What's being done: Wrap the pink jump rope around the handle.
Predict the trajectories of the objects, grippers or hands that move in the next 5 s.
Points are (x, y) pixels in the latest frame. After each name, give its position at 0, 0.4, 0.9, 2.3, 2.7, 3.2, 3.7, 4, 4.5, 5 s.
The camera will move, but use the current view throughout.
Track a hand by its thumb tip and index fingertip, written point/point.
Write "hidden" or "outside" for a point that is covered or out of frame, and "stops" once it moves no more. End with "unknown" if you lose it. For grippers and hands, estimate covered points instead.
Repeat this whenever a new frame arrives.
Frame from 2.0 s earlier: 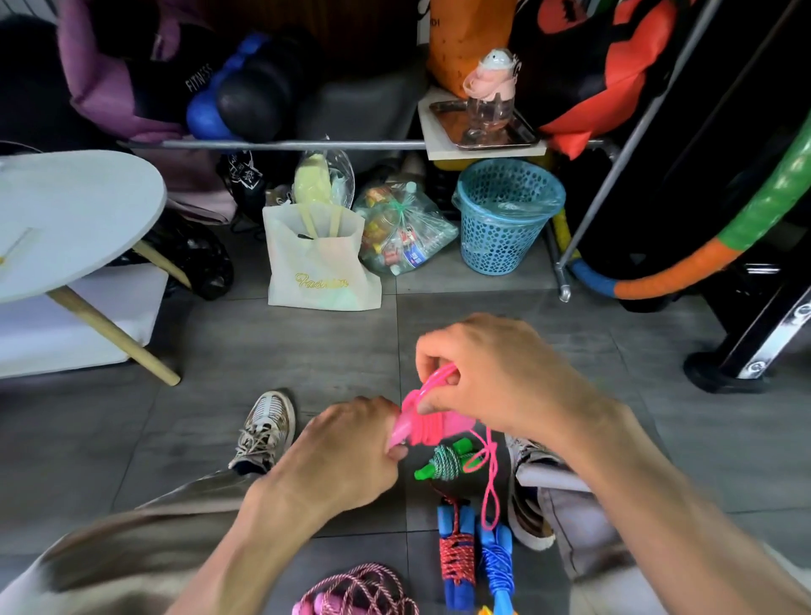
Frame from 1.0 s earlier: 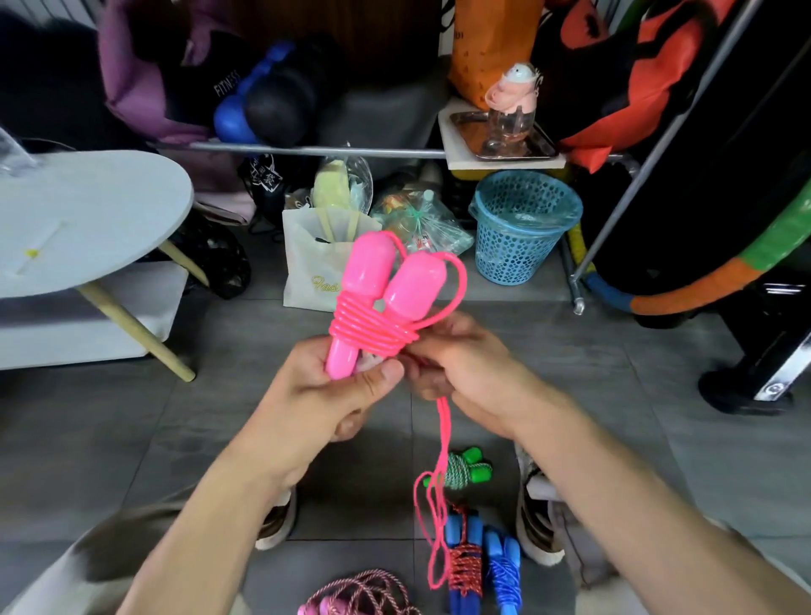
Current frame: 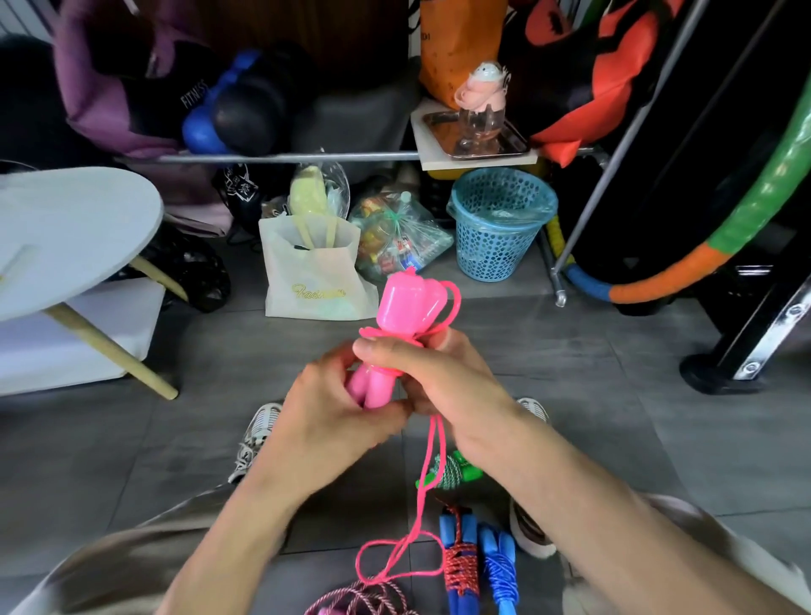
neon pink plastic jump rope: (398, 334) (394, 340) (384, 337) (380, 348) (402, 411) (450, 456) (443, 465) (455, 466) (401, 332) (371, 317)
left hand: (406, 406)/(380, 408) (401, 399)/(410, 418) (394, 378)/(395, 406) (385, 385)/(366, 395) (410, 436)/(396, 434) (434, 485)/(403, 477) (414, 480)/(396, 469) (429, 489)/(408, 483) (413, 392)/(391, 412) (379, 356)/(370, 379)
right hand: (356, 353)/(359, 364) (386, 344)/(364, 345) (380, 302)/(359, 359) (401, 387)/(409, 377) (401, 422)/(397, 400) (407, 416)/(429, 411) (421, 418)/(422, 419) (415, 409)/(406, 404) (409, 349)/(423, 375) (388, 361)/(401, 388)

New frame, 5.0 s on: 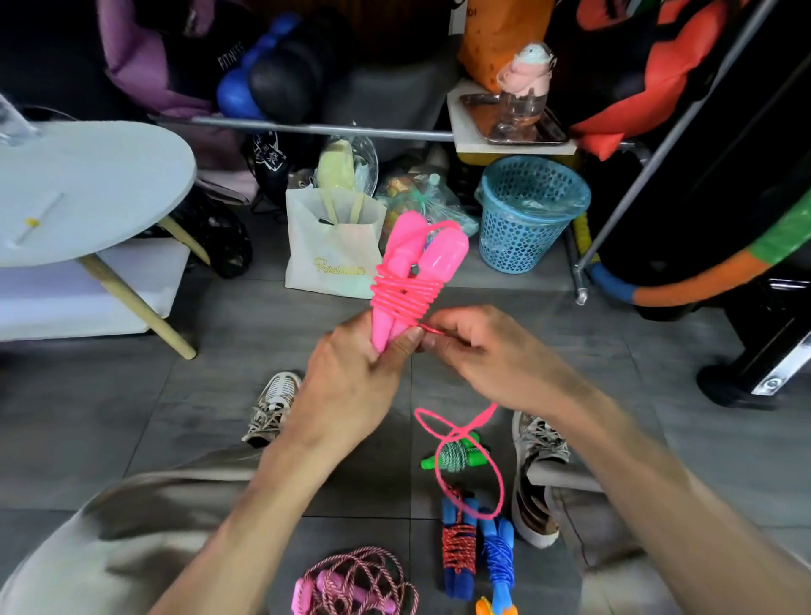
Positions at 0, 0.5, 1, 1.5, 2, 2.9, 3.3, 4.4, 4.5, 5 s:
neon pink plastic jump rope: (408, 289) (417, 299) (434, 353) (467, 417) (449, 294) (337, 262) (264, 269) (181, 334) (174, 334) (296, 301)
left hand: (413, 328)/(403, 350) (424, 347)/(416, 372) (409, 393)/(407, 392) (429, 409)/(421, 413) (461, 354)/(437, 387) (370, 300)/(367, 315) (308, 296)/(302, 306) (228, 348)/(228, 353) (225, 347)/(223, 353) (312, 346)/(304, 363)
right hand: (421, 335)/(433, 362) (446, 364)/(446, 393) (450, 394)/(475, 402) (432, 398)/(451, 373) (453, 330)/(447, 329) (447, 359)/(447, 354) (457, 337)/(474, 346) (540, 442)/(479, 429) (539, 442)/(505, 434) (527, 445)/(499, 411)

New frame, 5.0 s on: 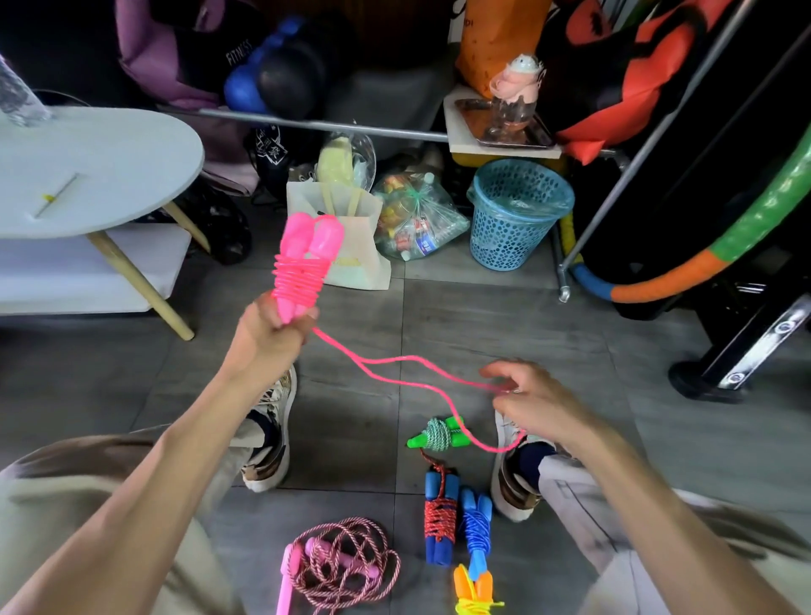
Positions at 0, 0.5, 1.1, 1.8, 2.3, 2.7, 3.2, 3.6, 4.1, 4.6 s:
neon pink plastic jump rope: (300, 271) (411, 293) (405, 323) (401, 396) (454, 419) (446, 364) (415, 331) (423, 320) (414, 320) (416, 326)
left hand: (313, 312)/(305, 325) (404, 337)/(396, 356) (387, 359)/(376, 363) (398, 396)/(381, 388) (416, 411)/(400, 399) (422, 402)/(379, 398) (410, 379)/(404, 390) (418, 378)/(399, 380) (403, 383)/(410, 368) (421, 379)/(412, 334)
right hand: (500, 406)/(478, 378) (382, 382)/(378, 361) (404, 375)/(405, 380) (406, 388)/(403, 388) (409, 400)/(418, 374) (437, 399)/(440, 372) (417, 367)/(415, 378) (407, 331)/(402, 351) (396, 344)/(413, 358) (403, 333)/(404, 331)

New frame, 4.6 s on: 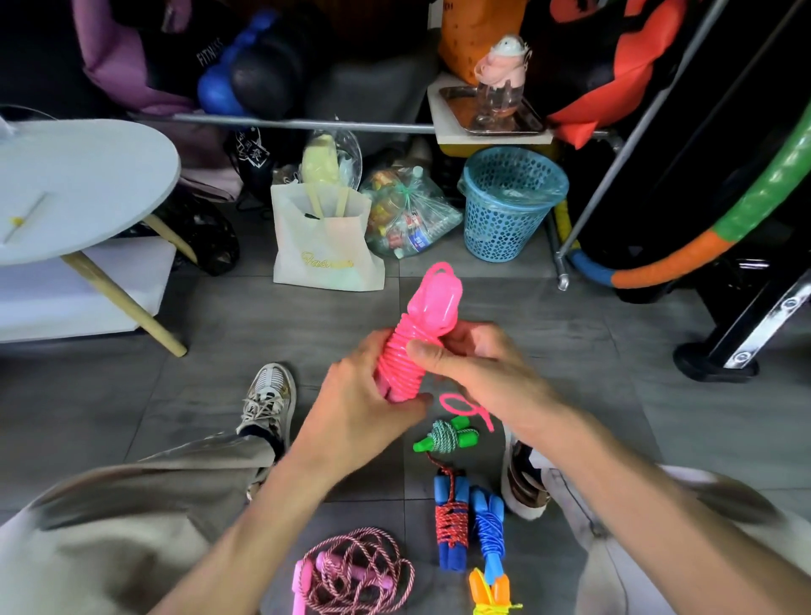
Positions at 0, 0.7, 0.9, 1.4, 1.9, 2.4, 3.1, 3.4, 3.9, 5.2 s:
neon pink plastic jump rope: (414, 340) (408, 332) (426, 329) (392, 326) (408, 353) (398, 337) (416, 334) (443, 373) (423, 523) (386, 602)
left hand: (423, 395)/(410, 348) (394, 371)/(390, 324) (428, 381)/(411, 310) (403, 378)/(391, 336) (445, 413)/(441, 349) (409, 374)/(409, 331) (442, 387)/(424, 282) (459, 440)/(456, 299) (434, 534)/(434, 456) (356, 532)/(353, 538)
right hand: (401, 351)/(401, 346) (395, 359)/(407, 368) (409, 330)/(426, 355) (408, 328)/(405, 349) (418, 329)/(416, 368) (412, 343)/(399, 353) (439, 314)/(456, 327) (485, 342)/(494, 361) (463, 484)/(454, 459) (370, 524)/(356, 520)

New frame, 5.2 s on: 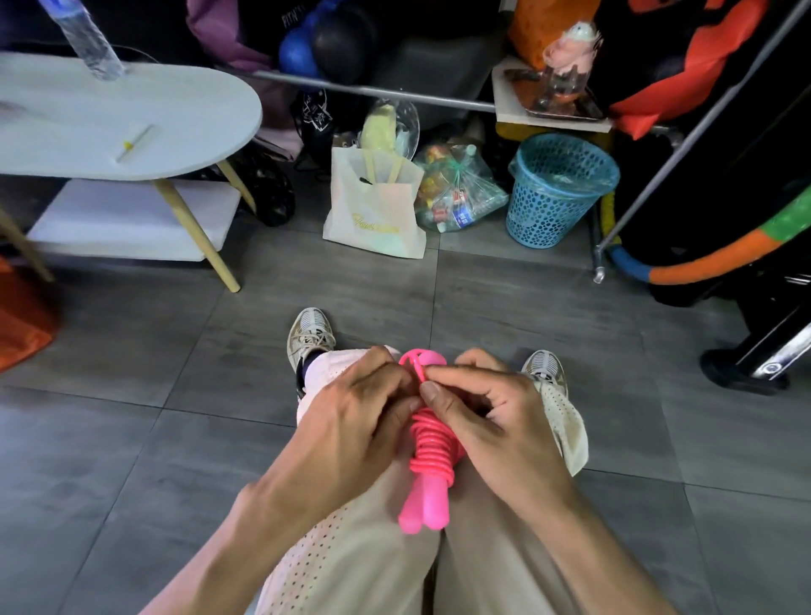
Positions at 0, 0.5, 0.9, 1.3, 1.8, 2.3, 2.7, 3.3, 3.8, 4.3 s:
neon pink plastic jump rope: (432, 441) (432, 447) (429, 448) (425, 446) (421, 443) (421, 444) stops
left hand: (414, 389)/(409, 398) (411, 408)/(406, 406) (404, 407)/(403, 408) (398, 392)/(403, 397) (396, 394)/(406, 392) (397, 394)/(402, 394) (394, 404)/(403, 398) (388, 398)/(396, 399) (399, 401)/(415, 390) (407, 398)/(398, 391)
right hand: (426, 384)/(414, 382) (437, 376)/(431, 381) (434, 370)/(430, 361) (419, 389)/(418, 387) (437, 377)/(418, 370) (428, 383)/(421, 379) (416, 395)/(427, 403) (421, 415)/(430, 422) (428, 422)/(426, 409) (431, 407)/(422, 406)

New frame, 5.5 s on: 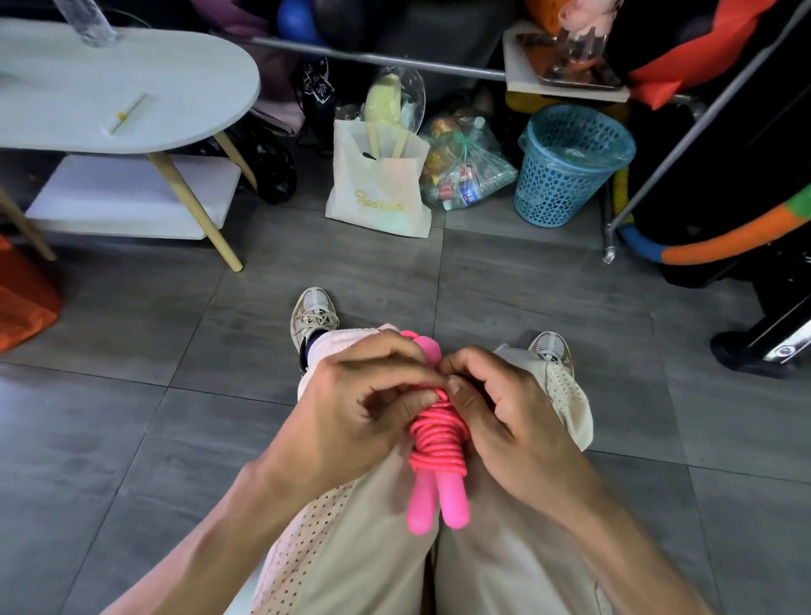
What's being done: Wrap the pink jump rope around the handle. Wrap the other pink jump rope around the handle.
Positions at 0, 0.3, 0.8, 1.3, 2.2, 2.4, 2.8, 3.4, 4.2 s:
neon pink plastic jump rope: (438, 435) (427, 392) (513, 326) (553, 310) (441, 411) (440, 421) (439, 417) (443, 428) (443, 428)
pink jump rope with striped braided cord: hidden hidden (414, 504) (414, 504) (376, 465) (372, 474) (382, 460) (396, 416) (490, 223)
left hand: (432, 383)/(441, 378) (412, 338)/(416, 342) (429, 283)/(458, 298) (428, 301)/(431, 296) (353, 464)/(341, 455) (354, 490)/(326, 467) (363, 453)/(351, 452) (457, 346)/(448, 338) (518, 257)/(522, 262)
right hand: (448, 378)/(437, 385) (437, 358)/(443, 328) (456, 361)/(485, 316) (514, 333)/(521, 331) (427, 414)/(445, 430) (446, 430)/(460, 428) (444, 442)/(444, 434) (426, 362)/(431, 372) (602, 145)/(586, 150)

